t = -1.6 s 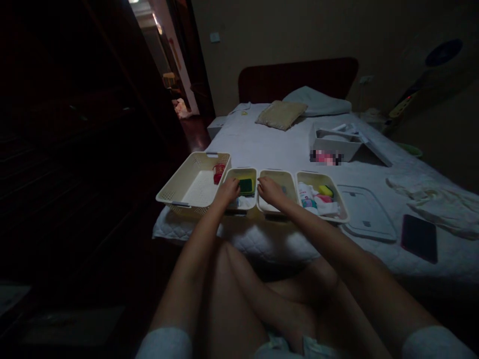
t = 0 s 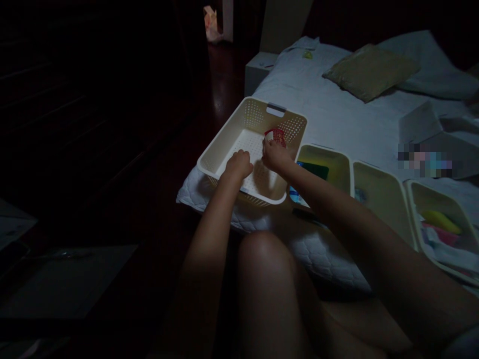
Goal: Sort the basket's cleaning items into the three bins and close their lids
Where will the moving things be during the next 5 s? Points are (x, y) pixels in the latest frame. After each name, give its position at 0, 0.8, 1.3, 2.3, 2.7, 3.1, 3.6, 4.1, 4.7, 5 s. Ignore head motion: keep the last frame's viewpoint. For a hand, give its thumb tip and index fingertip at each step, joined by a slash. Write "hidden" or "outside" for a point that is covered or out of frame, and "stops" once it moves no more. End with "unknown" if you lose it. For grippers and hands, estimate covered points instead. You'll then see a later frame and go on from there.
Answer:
red patterned canister: (275, 138) (267, 145) (262, 150) (280, 137) (351, 141) (411, 199) (449, 215) (431, 209) (432, 212) (433, 213)
left hand: (249, 163)/(247, 158) (251, 164)/(248, 159) (252, 164)/(249, 159) (255, 155)/(256, 148) (308, 147)/(307, 147) (392, 177)/(383, 176) (466, 221)/(431, 201) (438, 207)/(414, 196) (429, 210)/(410, 200) (432, 215)/(410, 201)

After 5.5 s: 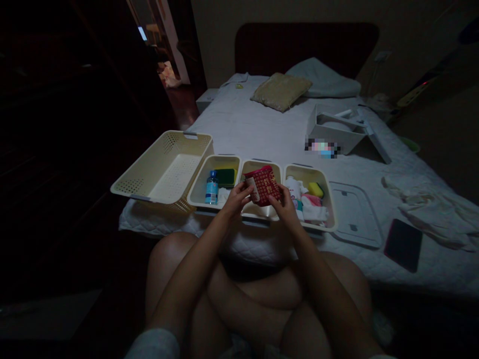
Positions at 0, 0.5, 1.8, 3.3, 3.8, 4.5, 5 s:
right hand: (269, 196)/(274, 184) (263, 200)/(273, 184) (264, 202)/(276, 181) (269, 196)/(271, 187) (266, 200)/(267, 195) (266, 200)/(278, 184) (263, 205)/(269, 186)

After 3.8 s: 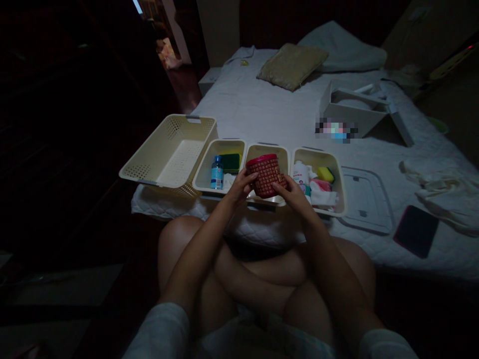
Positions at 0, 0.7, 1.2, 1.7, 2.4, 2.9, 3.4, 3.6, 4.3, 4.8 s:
red patterned canister: (265, 176) (273, 170) (265, 173) (265, 174) (267, 178) (277, 174) (275, 175) (274, 175) (280, 181) (282, 178)
left hand: (258, 175)/(259, 165) (259, 174)/(258, 168) (259, 175)/(259, 168) (258, 173)/(256, 167) (261, 178)/(261, 168) (262, 179)/(261, 168) (266, 182)/(264, 174) (266, 182)/(263, 174) (269, 189)/(268, 176) (268, 187)/(269, 177)
right hand: (272, 184)/(273, 179) (273, 184)/(285, 168) (269, 189)/(276, 170) (270, 189)/(277, 172) (267, 191)/(275, 170) (278, 181)/(285, 169) (277, 180)/(283, 171) (278, 180)/(282, 171) (286, 176)/(290, 168) (295, 173)/(292, 168)

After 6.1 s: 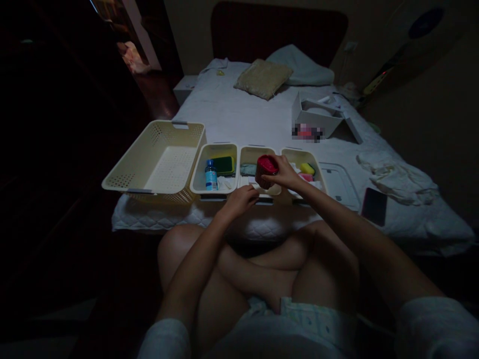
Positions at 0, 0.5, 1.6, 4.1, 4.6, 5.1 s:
red patterned canister: (266, 172) (261, 185) (259, 188) (268, 186) stops
white lid with gray handle: (338, 187) (338, 187) (338, 187) (333, 185) (345, 180) (360, 163)
right hand: (264, 178)/(267, 157) (261, 194)/(262, 178) (260, 193)/(260, 184) (360, 189)/(355, 190) (376, 183)/(369, 183) (393, 168)/(388, 164)

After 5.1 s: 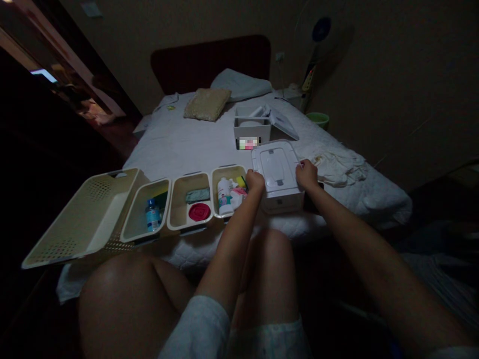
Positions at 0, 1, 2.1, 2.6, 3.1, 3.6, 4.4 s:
white lid with gray handle: (277, 168) (217, 189) (171, 205) (183, 196) (191, 195) (210, 187) (225, 192)
left hand: (257, 173)/(258, 170) (202, 188)/(203, 188) (164, 183)/(181, 184) (177, 198)/(181, 192) (185, 199)/(188, 192) (199, 202)/(197, 197) (214, 204)/(211, 203)
right hand: (299, 166)/(298, 162) (241, 180)/(239, 184) (215, 194)/(210, 197) (231, 183)/(220, 171) (222, 181)/(223, 180) (239, 175)/(240, 170) (249, 178)/(248, 180)

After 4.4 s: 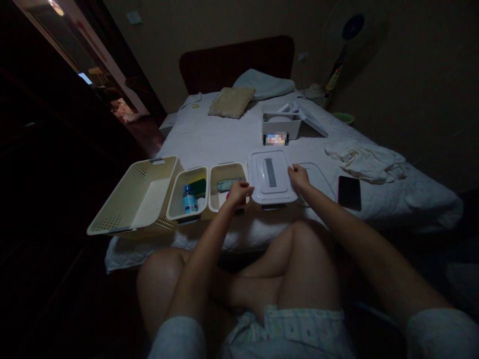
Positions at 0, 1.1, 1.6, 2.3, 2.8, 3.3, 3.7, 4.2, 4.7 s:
white lid with gray handle: (271, 176) (268, 178) (269, 179) (282, 178) stops
cream bin with white bottles and yellow sponge: (272, 195) (272, 195) (272, 195) (285, 190) stops
left hand: (255, 189)/(252, 188) (255, 189)/(251, 191) (254, 191)/(251, 189) (267, 188)/(264, 186) (264, 183)/(265, 188) (262, 186)/(264, 189) (264, 185)/(265, 190) (291, 199)/(292, 197) (286, 217)/(291, 205)
right hand: (288, 166)/(285, 169) (282, 172)/(282, 173) (284, 172)/(283, 171) (298, 171)/(298, 170) (303, 169)/(302, 179) (302, 169)/(303, 179) (302, 171)/(301, 180) (307, 176)/(301, 174) (297, 185)/(293, 185)

